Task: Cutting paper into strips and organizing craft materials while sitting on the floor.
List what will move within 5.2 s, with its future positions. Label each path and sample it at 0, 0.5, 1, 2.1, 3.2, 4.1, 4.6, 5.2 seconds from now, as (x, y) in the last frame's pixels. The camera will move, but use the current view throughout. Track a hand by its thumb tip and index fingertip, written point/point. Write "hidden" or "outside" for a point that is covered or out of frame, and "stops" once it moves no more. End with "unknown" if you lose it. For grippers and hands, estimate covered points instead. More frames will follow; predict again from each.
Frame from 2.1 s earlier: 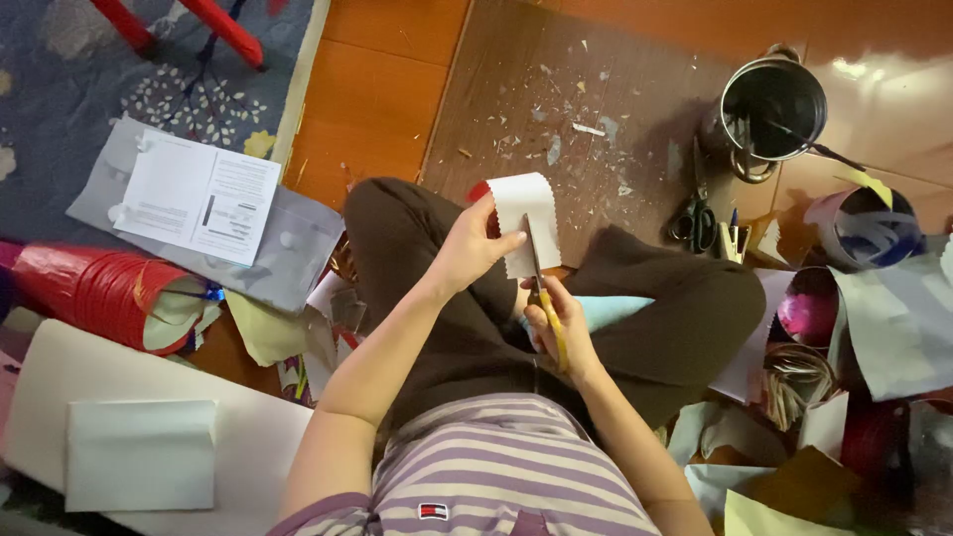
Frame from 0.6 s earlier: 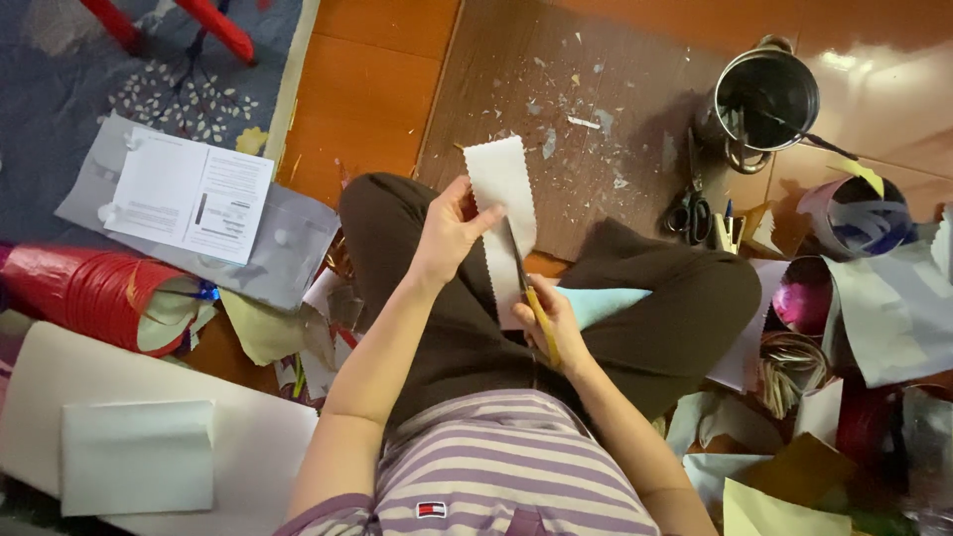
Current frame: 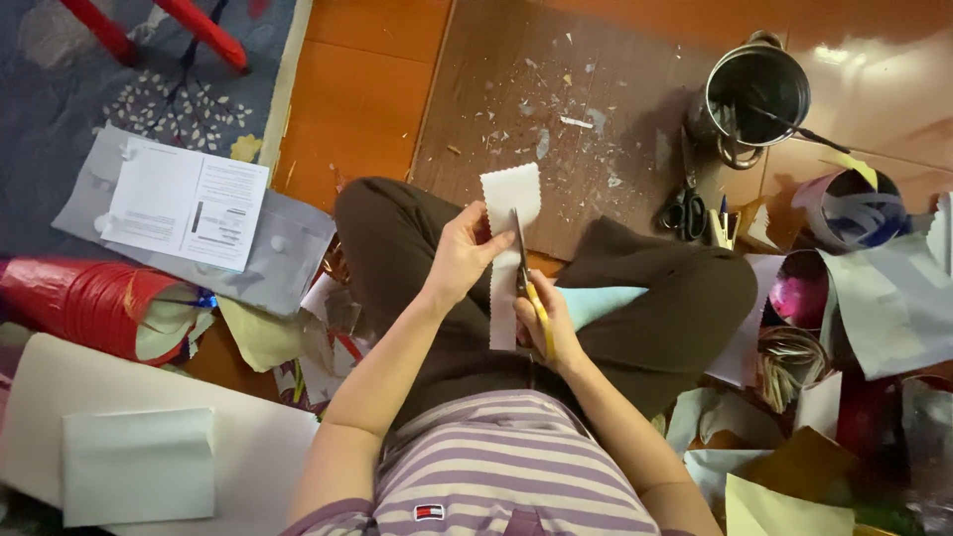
yellow-handled scissors: (532, 292) (544, 288) (535, 308) (574, 296) (575, 248) (584, 232) (512, 300) (506, 293)
white and red paper strip with zigzag edge: (509, 238) (523, 262) (517, 269) (502, 284) (507, 293) (458, 176) (449, 199) (448, 205)
left hand: (512, 239)/(505, 215) (536, 260)/(528, 224) (501, 255)/(537, 193) (514, 234)/(532, 252) (514, 272)/(511, 292) (456, 186)/(481, 192) (428, 163)/(458, 164) (433, 169)/(463, 174)
right hand: (514, 306)/(510, 287) (527, 286)/(520, 258) (505, 308)/(511, 285) (532, 302)/(554, 272) (531, 265)/(559, 208) (563, 227)/(561, 212) (490, 315)/(487, 274) (483, 304)/(484, 270)

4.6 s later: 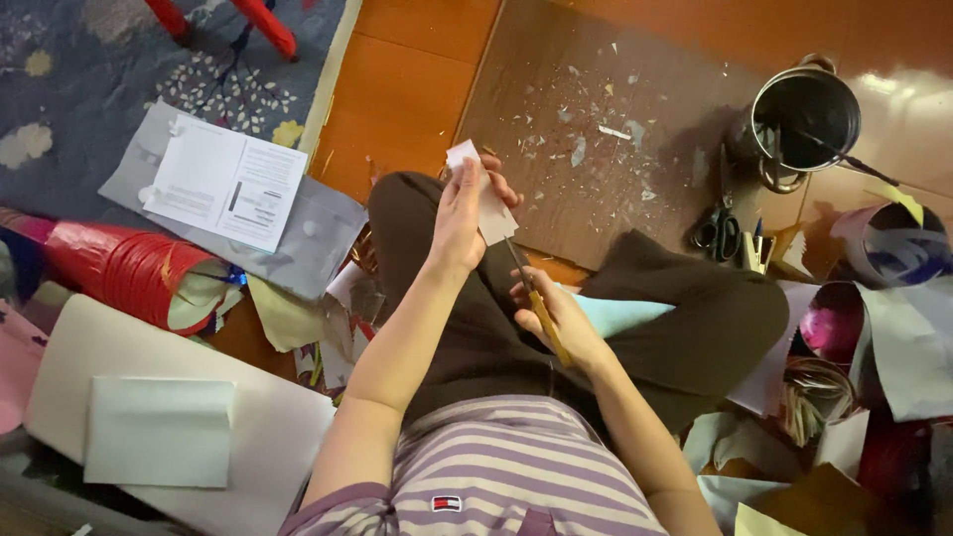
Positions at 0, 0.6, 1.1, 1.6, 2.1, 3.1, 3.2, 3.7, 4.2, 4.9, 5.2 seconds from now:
yellow-handled scissors: (536, 302) (531, 294) (532, 297) (530, 291) (534, 293) (538, 284) (538, 282) (542, 276) (553, 262) (558, 263) (549, 287)
white and red paper strip with zigzag edge: (484, 197) (483, 202) (478, 202) (487, 201) (492, 209) (513, 232) (514, 233) (522, 226) (526, 223) (505, 215) (471, 150)
left hand: (467, 159)/(496, 163) (472, 165)/(501, 173) (466, 158)/(500, 165) (484, 157)/(518, 173) (486, 157)/(520, 172) (510, 184)/(510, 176) (515, 192)/(508, 194) (532, 205)/(526, 200) (530, 242)/(535, 224) (506, 200)/(517, 195) (466, 123)/(481, 113)
right hand: (513, 315)/(513, 274) (508, 304)/(511, 270) (508, 305)/(512, 292) (510, 295)/(509, 272) (509, 295)/(511, 280) (511, 290)/(516, 272) (514, 286)/(517, 271) (518, 281)/(524, 263) (524, 265)/(532, 242) (545, 262)/(528, 258) (534, 294)/(519, 272)

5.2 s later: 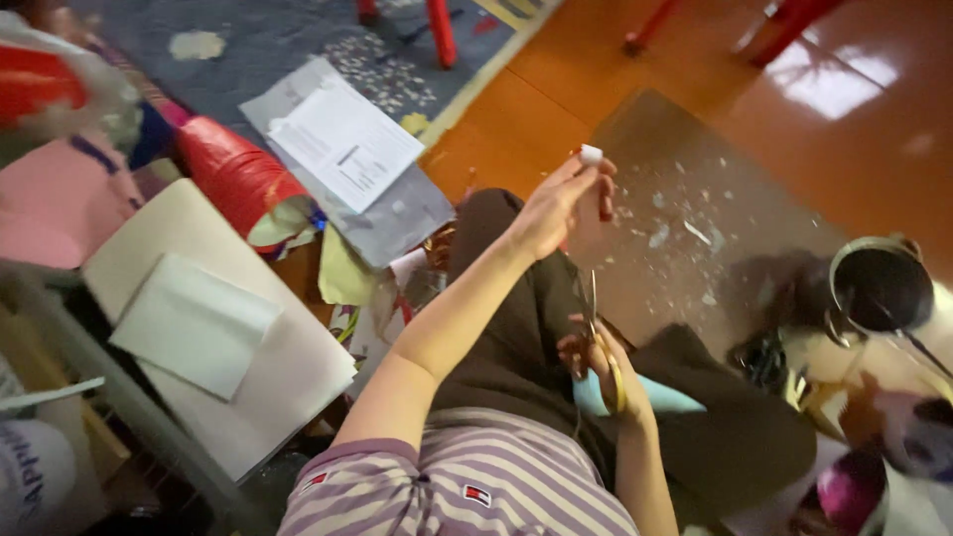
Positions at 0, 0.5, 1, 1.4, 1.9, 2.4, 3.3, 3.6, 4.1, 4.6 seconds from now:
yellow-handled scissors: (599, 342) (592, 337) (591, 334) (589, 339) (594, 340) (595, 335) (607, 332) (617, 331) (620, 334) (612, 343)
white and red paper strip with zigzag edge: (591, 194) (603, 245) (606, 241) (601, 247) (608, 245) (617, 238) (622, 246) (626, 258) (631, 274) (618, 275)
left hand: (598, 170)/(614, 168) (609, 216)/(624, 221) (607, 214)/(619, 223) (601, 202)/(614, 210) (607, 205)/(621, 214) (616, 213)/(631, 225) (621, 220)/(636, 235) (637, 236)/(635, 237) (634, 257)/(628, 254) (626, 248)/(623, 238)
right hand: (585, 342)/(575, 318) (572, 332)/(576, 305) (571, 333)/(572, 315) (571, 337)/(565, 317) (577, 333)/(571, 324) (573, 330)/(579, 317) (589, 318)/(594, 306) (597, 327)/(595, 340) (608, 320)/(609, 339) (590, 333)/(596, 316)

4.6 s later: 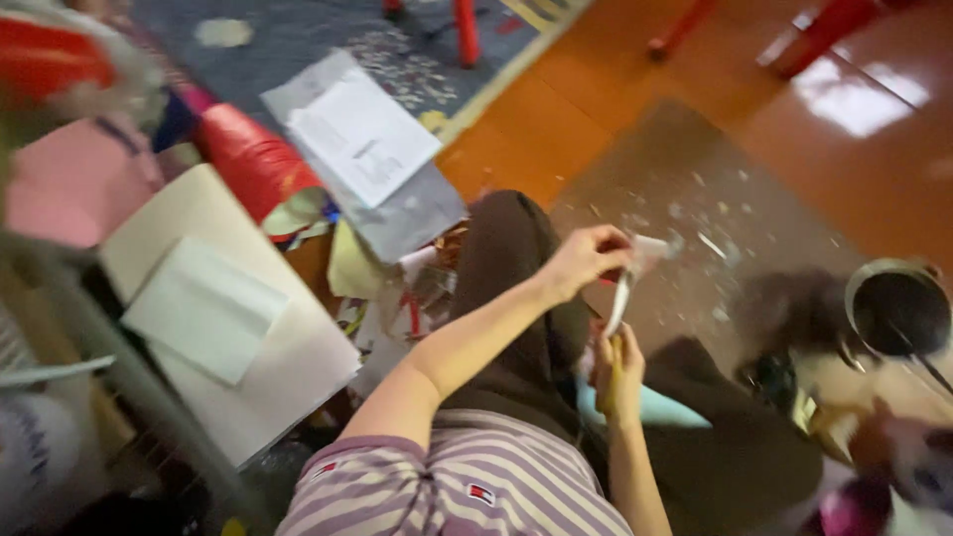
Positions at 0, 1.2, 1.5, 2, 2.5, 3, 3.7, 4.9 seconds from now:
yellow-handled scissors: (616, 351) (652, 343) (690, 326) (688, 333) (674, 335) (663, 333) (682, 339) (692, 333)
white and red paper strip with zigzag edge: (627, 283) (615, 239) (633, 329) (614, 331) (533, 156) (486, 160) (486, 160) hidden
left hand: (637, 256)/(634, 246) (603, 215)/(597, 214) (640, 311)/(643, 309) (602, 351)/(610, 344) (546, 161)/(549, 149) (532, 182)/(525, 192) (583, 342)/(582, 336) (589, 335)/(564, 328)
right hand: (595, 340)/(602, 323) (636, 337)/(633, 341) (654, 332)/(666, 310) (653, 347)/(647, 326) (675, 326)/(664, 318) (661, 315)/(653, 307) (649, 330)/(684, 329) outside

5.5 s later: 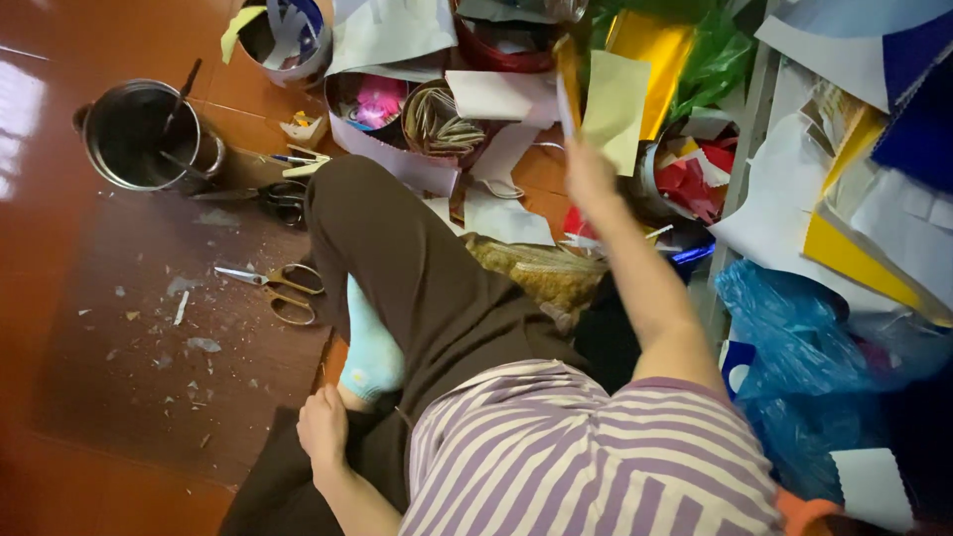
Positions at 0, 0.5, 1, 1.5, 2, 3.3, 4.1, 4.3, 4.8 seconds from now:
bunch of white, pale yellow and gold sheets: (593, 107) (650, 88) (638, 85) (629, 102) (628, 113) stops
gray patterned paper sheet: (390, 33) (390, 33) (390, 33) (390, 33) (390, 33) outside outside stops
left hand: (325, 389)/(337, 409) (324, 389)/(332, 407) (322, 390)/(333, 412) (326, 388)/(334, 407) (331, 385)/(335, 400) (362, 177)/(361, 168) (352, 143)/(352, 149) (348, 135)/(348, 141) (345, 134)/(346, 142)
right hand: (581, 157)/(573, 150) (695, 84)/(700, 45) (668, 63)/(676, 44) (620, 117)/(633, 84) (515, 96)/(520, 86) (411, 9)/(422, 10) outside outside outside

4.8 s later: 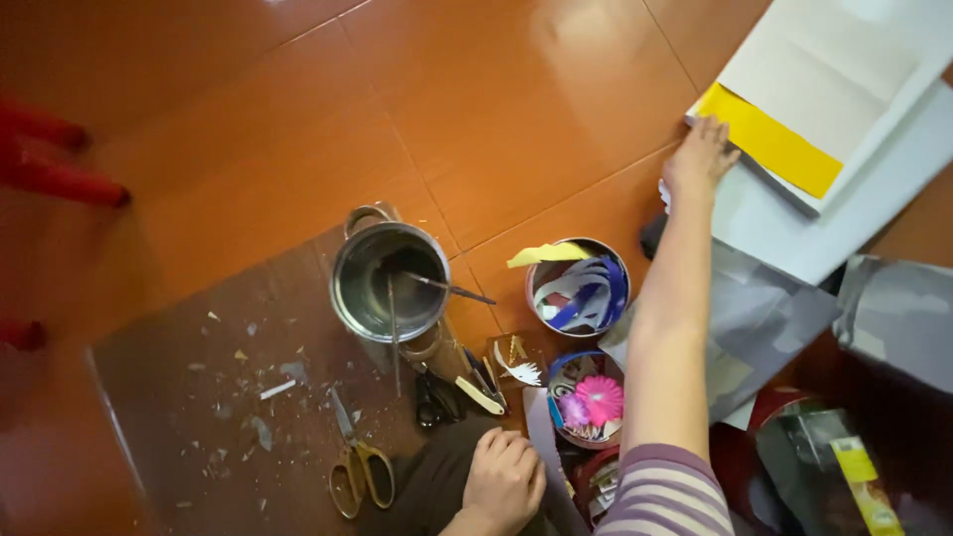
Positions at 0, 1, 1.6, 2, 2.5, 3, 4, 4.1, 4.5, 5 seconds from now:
large white sheet with yellow strip: (804, 97) outside (82, 506) (224, 434) (183, 462) (203, 444) (212, 440) (209, 445) (200, 454) (194, 456)
black scissors: (433, 392) (433, 392) (433, 392) (424, 376) (391, 412) stops
left hand: (542, 463)/(535, 463) outside outside (232, 488)/(256, 477) (277, 499)/(272, 482) (302, 479)/(286, 458) (302, 465)/(293, 461) (297, 477)/(287, 472) (270, 479)/(293, 473) (275, 469)/(298, 464)
right hand: (686, 160)/(703, 120) outside (376, 472)/(378, 464) (438, 419)/(434, 383) (345, 450)/(348, 448) (296, 500)/(299, 463) (302, 449)/(314, 444) (310, 446)/(320, 446) (296, 455)/(315, 460) (277, 476)/(290, 474)

